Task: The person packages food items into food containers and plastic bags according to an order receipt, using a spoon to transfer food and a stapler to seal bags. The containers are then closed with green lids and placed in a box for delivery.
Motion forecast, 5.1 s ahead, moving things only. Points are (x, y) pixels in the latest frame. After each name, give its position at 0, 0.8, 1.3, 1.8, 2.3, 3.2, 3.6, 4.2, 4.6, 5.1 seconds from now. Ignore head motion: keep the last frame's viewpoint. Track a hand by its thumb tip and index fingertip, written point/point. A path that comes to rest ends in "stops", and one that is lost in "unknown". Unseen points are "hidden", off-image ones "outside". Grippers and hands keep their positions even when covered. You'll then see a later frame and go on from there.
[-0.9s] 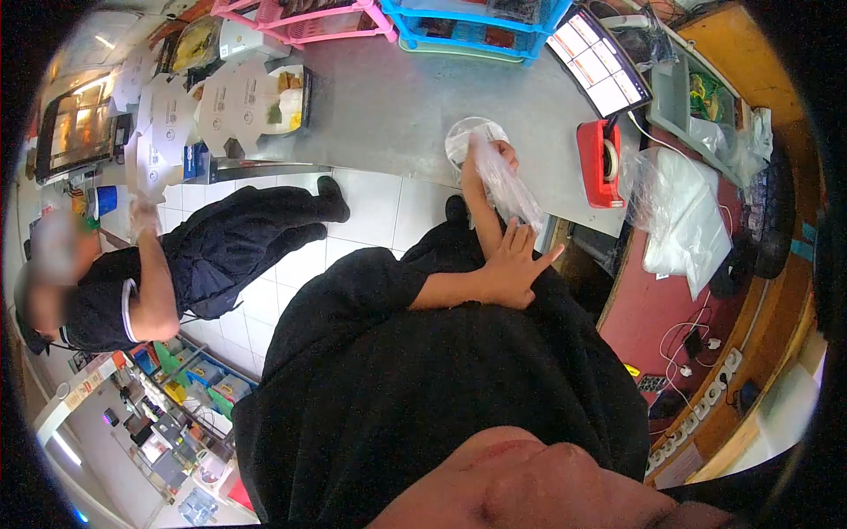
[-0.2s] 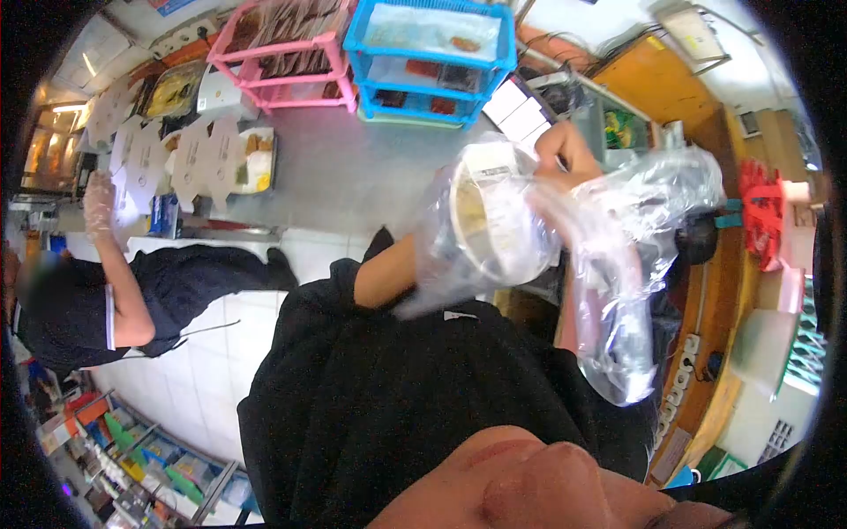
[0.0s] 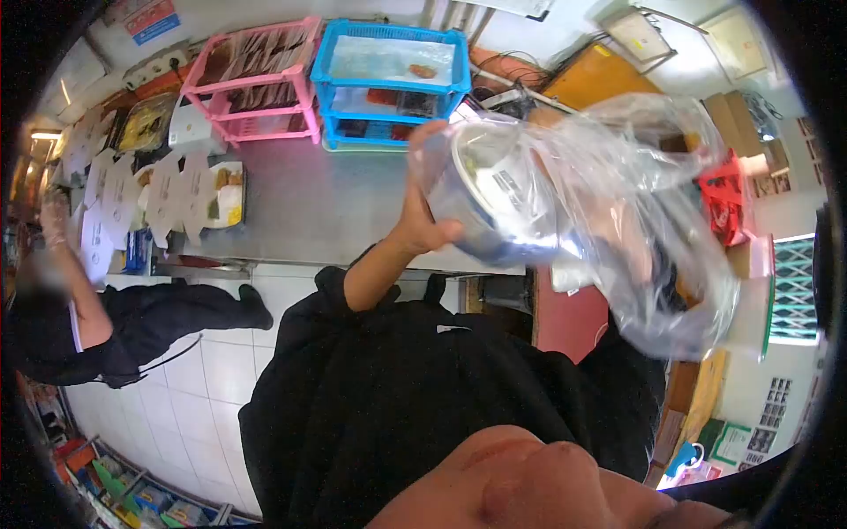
round lidded food container with label: (496, 192) (526, 226) (431, 227) (421, 235) (425, 231) (418, 224) (414, 226) (415, 227) (418, 224) (412, 232)
clear plastic bag: (602, 218) (546, 231) (439, 229) (403, 224) (409, 222) (425, 241) (423, 247) (421, 252) (430, 251) (412, 206)
left hand: (456, 221)/(454, 132) (516, 213)/(530, 197) (427, 240)/(434, 232) (417, 250)/(410, 239) (420, 247)/(417, 233) (415, 234)/(419, 222) (412, 235)/(417, 225) (408, 234)/(416, 229) (415, 231)/(421, 225) (413, 224)/(414, 222)
right hand: (531, 174)/(523, 149) (516, 217)/(521, 199) (541, 144)/(540, 144) (533, 137)/(532, 138) (532, 136)/(533, 138) (445, 211)/(444, 208) (431, 225)/(431, 220) (444, 240)/(444, 236) (429, 236)/(430, 225) (425, 234)/(432, 218)

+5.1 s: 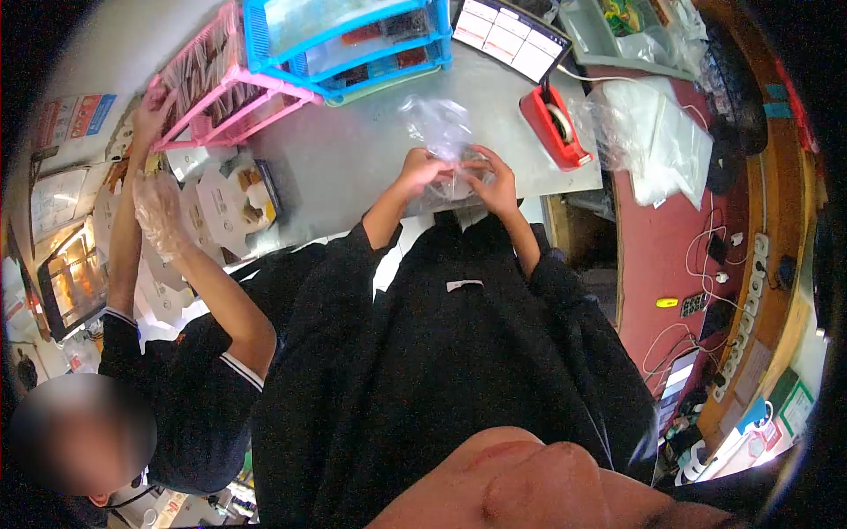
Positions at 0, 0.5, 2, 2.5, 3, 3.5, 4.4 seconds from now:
round lidded food container with label: (453, 176) (457, 169) (449, 157) (457, 120) stops
clear plastic bag: (443, 145) (424, 159) (433, 181) (438, 141) stops
left hand: (451, 166)/(453, 161) (452, 168)/(453, 161) (439, 176)/(436, 168) (446, 130)/(442, 127) (459, 136)/(451, 121) (461, 136)/(458, 125) (431, 152)/(415, 127)
right hand: (467, 176)/(471, 156) (465, 173)/(463, 174) (468, 60)/(471, 56) (469, 60)/(471, 54) (459, 63)/(466, 50) (465, 65)/(472, 50) (468, 66)/(473, 55)

